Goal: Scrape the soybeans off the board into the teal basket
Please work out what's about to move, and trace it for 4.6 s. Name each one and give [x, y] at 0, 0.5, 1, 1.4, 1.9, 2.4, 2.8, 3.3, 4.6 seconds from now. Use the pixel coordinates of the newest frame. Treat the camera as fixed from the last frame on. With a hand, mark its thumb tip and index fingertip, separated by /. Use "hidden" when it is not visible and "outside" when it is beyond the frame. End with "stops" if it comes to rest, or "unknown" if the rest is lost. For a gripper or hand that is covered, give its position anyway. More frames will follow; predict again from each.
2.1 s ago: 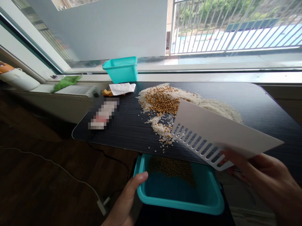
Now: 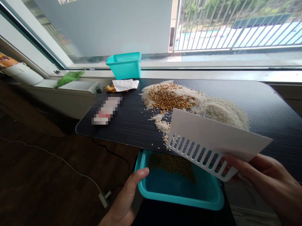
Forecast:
white slotted plastic scraper: [212, 142] [226, 137] [216, 140] [208, 143] [210, 137] [209, 142] [217, 139] [203, 141] [206, 133]
teal basket with soybeans: [179, 181] [177, 180] [179, 179] [179, 179] [179, 179] [179, 178] [177, 177] [178, 178] [174, 176]
right hand: [226, 156]/[219, 158] [233, 151]/[230, 150] unknown

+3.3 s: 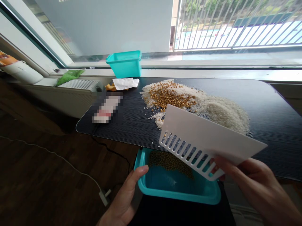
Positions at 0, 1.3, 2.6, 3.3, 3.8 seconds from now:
white slotted plastic scraper: [204, 140] [206, 132] [228, 129] [215, 125] [215, 128]
right hand: [210, 158]/[209, 165] [209, 150]/[210, 155] [228, 148]/[226, 152] [218, 143]/[217, 148] [216, 146]/[216, 151]

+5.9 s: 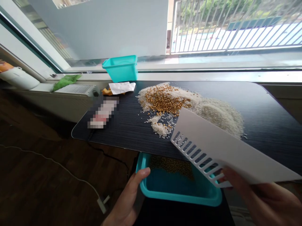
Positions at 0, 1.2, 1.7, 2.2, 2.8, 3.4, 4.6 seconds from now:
white slotted plastic scraper: hidden [209, 126] [203, 129] [212, 134] [212, 133] [199, 142] [205, 122]
teal basket with soybeans: [179, 180] [175, 177] [176, 179] [175, 179] [175, 178] [173, 178] [169, 175]
left hand: [150, 167]/[156, 166] [147, 166]/[152, 162] [144, 167]/[148, 163] [147, 167]/[151, 163] [147, 167]/[151, 163] [146, 167]/[152, 163] [143, 166]/[148, 165]

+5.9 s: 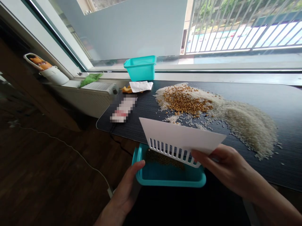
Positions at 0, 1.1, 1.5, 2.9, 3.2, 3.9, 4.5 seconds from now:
white slotted plastic scraper: [179, 140] [208, 119] [206, 121] [200, 121] [201, 122] [167, 145] [200, 138]
teal basket with soybeans: [170, 168] [179, 171] [179, 171] [172, 166] [171, 166] [158, 162] [171, 169]
left hand: [146, 160]/[151, 156] [154, 161]/[157, 161] [153, 161]/[156, 159] [147, 159]/[151, 157] [147, 159]/[151, 156] [137, 158]/[143, 154] [150, 160]/[152, 158]
right hand: [191, 153]/[187, 155] [215, 131]/[215, 141] [214, 132]/[216, 143] [207, 132]/[208, 141] [206, 133]/[210, 144] [180, 157]/[180, 164] [204, 155]/[198, 157]

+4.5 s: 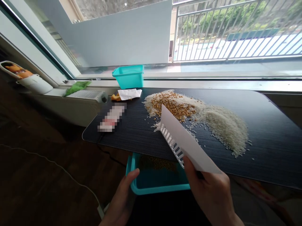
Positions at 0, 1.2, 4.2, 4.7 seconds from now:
white slotted plastic scraper: [183, 142] [164, 129] [144, 139] [187, 149]
teal basket with soybeans: [161, 175] [170, 187] hidden [204, 198]
left hand: [139, 168]/[143, 166] [150, 179]/[154, 171] unknown
right hand: [187, 159]/[183, 161] [174, 144]/[169, 146] [138, 124]/[142, 123] [178, 130]/[179, 130]

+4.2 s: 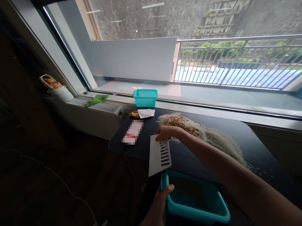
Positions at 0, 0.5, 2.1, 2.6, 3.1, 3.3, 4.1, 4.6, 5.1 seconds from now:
white slotted plastic scraper: [159, 154] [194, 165] [221, 133] [212, 134] [214, 143] [213, 145] [209, 153] [223, 154] [226, 167]
teal basket with soybeans: hidden [208, 206] [202, 202] [201, 200] [200, 201] [198, 200] [201, 199] [203, 200] [196, 198]
right hand: [156, 141]/[157, 140] [187, 149]/[187, 149] [233, 140]/[237, 143] [221, 143]/[220, 143] [222, 151]/[219, 151] [222, 154]/[220, 154] [221, 162]/[218, 160] [237, 166]/[236, 167] [237, 179]/[234, 174]

